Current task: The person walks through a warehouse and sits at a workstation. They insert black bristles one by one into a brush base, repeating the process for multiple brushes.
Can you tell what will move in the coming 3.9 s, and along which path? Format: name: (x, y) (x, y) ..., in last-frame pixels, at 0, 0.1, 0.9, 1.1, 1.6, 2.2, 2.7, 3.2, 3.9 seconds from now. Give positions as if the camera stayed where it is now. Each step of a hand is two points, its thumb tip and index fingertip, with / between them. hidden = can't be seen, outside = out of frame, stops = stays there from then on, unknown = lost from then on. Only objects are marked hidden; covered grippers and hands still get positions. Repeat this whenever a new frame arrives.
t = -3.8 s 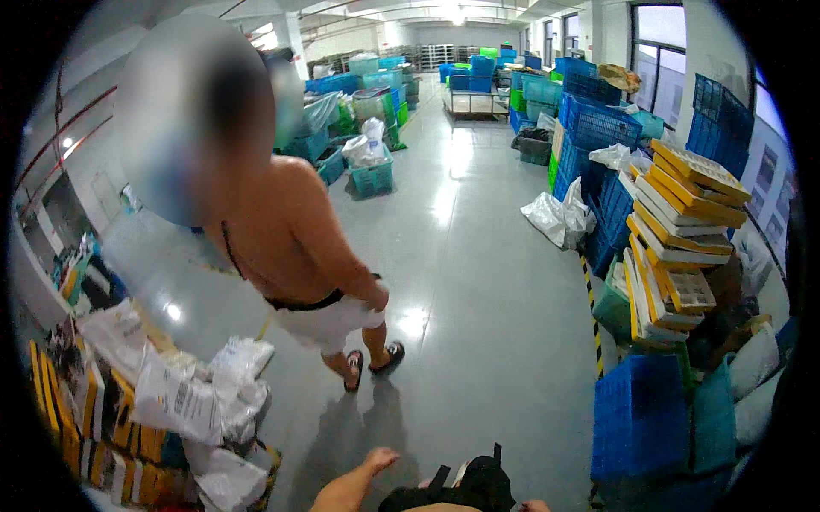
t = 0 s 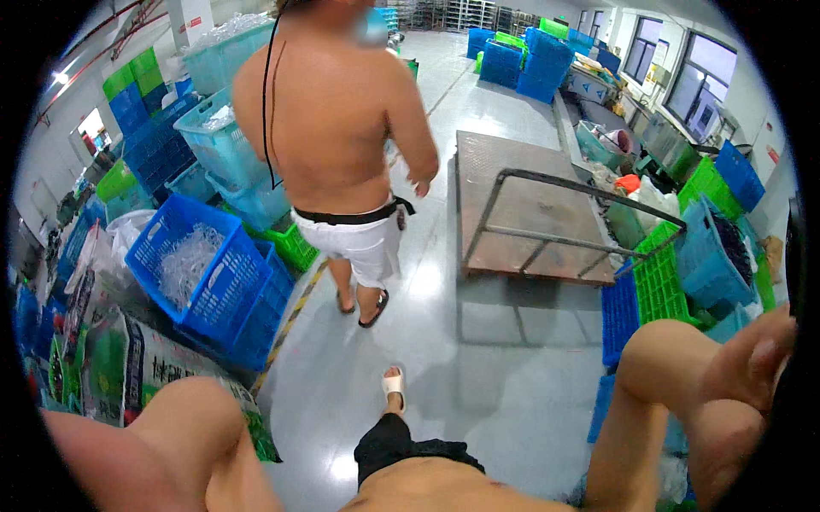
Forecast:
right hand: (715, 391)/(753, 336) (655, 230)/(673, 180) (435, 199)/(436, 202) (455, 180)/(456, 185) (488, 199)/(486, 200) (477, 115)/(477, 117) (476, 111)/(476, 111) (465, 80)/(465, 80) (460, 71)/(460, 72)

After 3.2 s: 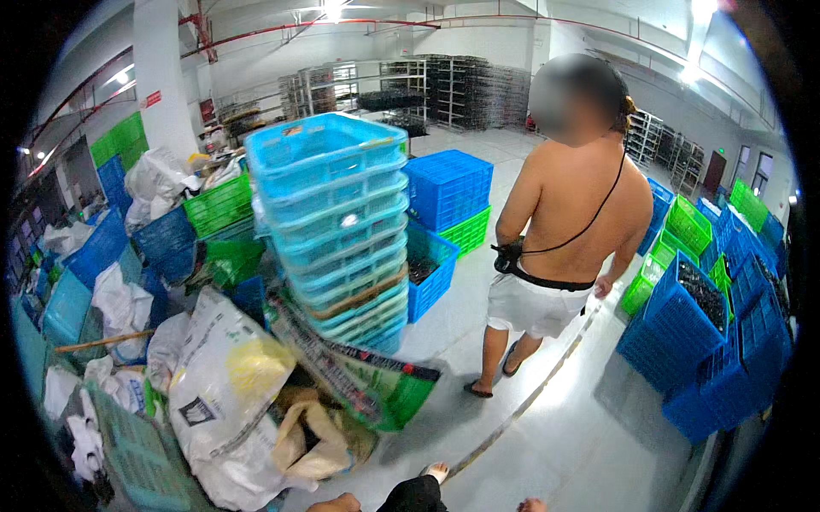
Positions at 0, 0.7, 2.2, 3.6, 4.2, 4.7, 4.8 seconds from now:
left hand: (360, 498)/(355, 501) (475, 355)/(470, 361) (499, 221)/(498, 226) (465, 152)/(463, 154) (445, 132)/(443, 132) (421, 106)/(420, 108) (421, 101)/(419, 104)
right hand: (522, 493)/(522, 497) (576, 374)/(575, 377) (541, 204)/(540, 206) (502, 165)/(502, 167) (455, 126)/(455, 128) (455, 142)/(455, 144) (450, 139)/(450, 140)

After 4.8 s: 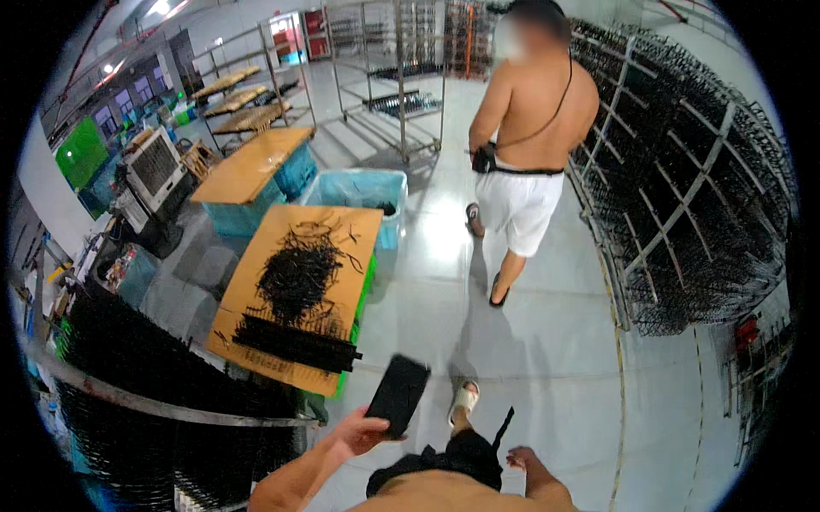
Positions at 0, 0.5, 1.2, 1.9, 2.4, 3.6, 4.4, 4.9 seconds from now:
black smartphone: (398, 396) (449, 203) (443, 121) (419, 128) (380, 146) (334, 190) (319, 199) (285, 195)
left hand: (387, 422)/(396, 402) (465, 224)/(450, 202) (452, 129)/(443, 121) (426, 125)/(420, 129) (388, 142)/(380, 151) (332, 182)/(338, 195) (313, 194)/(322, 202) (279, 196)/(284, 205)
right hand: (509, 450)/(505, 452) (533, 316)/(535, 320) (528, 265)/(527, 268) (493, 180)/(493, 184) (443, 145)/(441, 147) (337, 158)/(338, 158) (287, 197)/(287, 199) (255, 222)/(254, 227)

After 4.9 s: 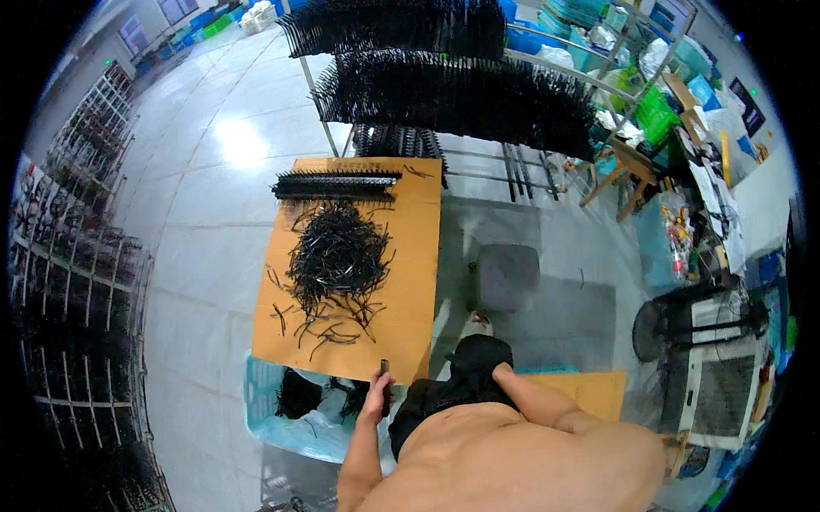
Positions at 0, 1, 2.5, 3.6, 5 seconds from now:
black smartphone: (383, 383) (531, 327) (636, 182) (675, 146) hidden
small red pack with lighter: hidden hidden (678, 193) (688, 154) hidden
left hand: (386, 373)/(387, 370) (537, 322)/(544, 319) (641, 174)/(638, 189) (665, 166)/(660, 171) (609, 274)/(612, 275)
right hand: (475, 369)/(479, 365) (541, 365)/(542, 366) (678, 192)/(674, 201) (674, 149)/(680, 152) (644, 199)/(646, 198)

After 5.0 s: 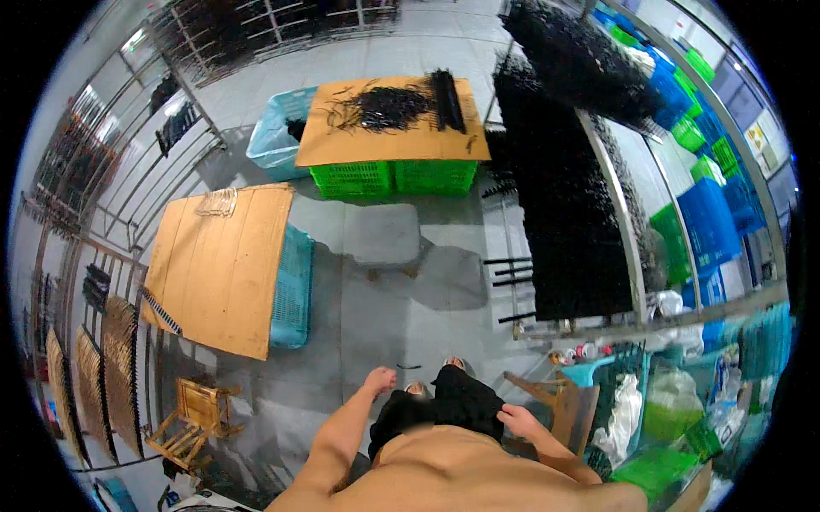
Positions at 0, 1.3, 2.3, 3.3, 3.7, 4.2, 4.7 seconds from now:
left hand: (395, 374)/(395, 381) (356, 196)/(357, 201) (319, 222)/(320, 222) (345, 275)/(347, 281) (337, 128)/(329, 117) unknown
right hand: (497, 416)/(501, 422) (397, 235)/(396, 233) (390, 249)/(384, 246) (383, 239)/(385, 235) (399, 124)/(401, 121) (399, 113)/(398, 106) (401, 115)/(399, 107)

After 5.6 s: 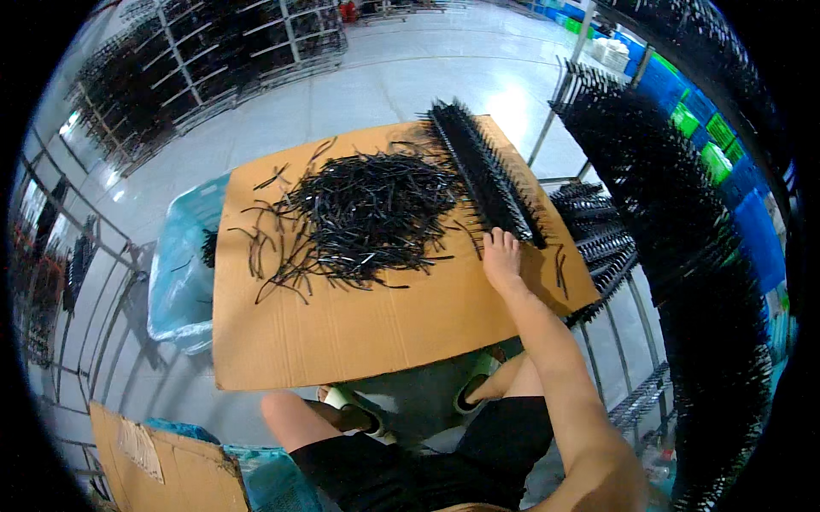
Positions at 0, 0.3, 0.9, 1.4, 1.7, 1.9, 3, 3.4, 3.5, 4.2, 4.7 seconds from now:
long black toothed brush base: (471, 173) (465, 179) (352, 286) (398, 328) (409, 328) (414, 324) (396, 329) (390, 330) (383, 330) stops
handful of black plastic bristles: hidden hidden hidden hidden hidden hidden hidden hidden (344, 294) (348, 261) (313, 296)
left hand: outside outside (307, 463)/(309, 466) (283, 357)/(268, 344) (288, 338)/(288, 336) (306, 335)/(306, 333) (312, 346)/(308, 344) (309, 348)/(304, 349) (305, 346)/(300, 348) (315, 338)/(308, 341) (307, 338)/(303, 341)
right hand: (490, 249)/(489, 237) (484, 226)/(490, 229) (486, 299)/(487, 302) (525, 285)/(522, 278) (392, 270)/(393, 247) (351, 282)/(357, 234) (343, 232)/(357, 204) (334, 313)/(346, 308) (334, 292)/(345, 289) (345, 280)/(353, 271) (308, 303)/(312, 300)

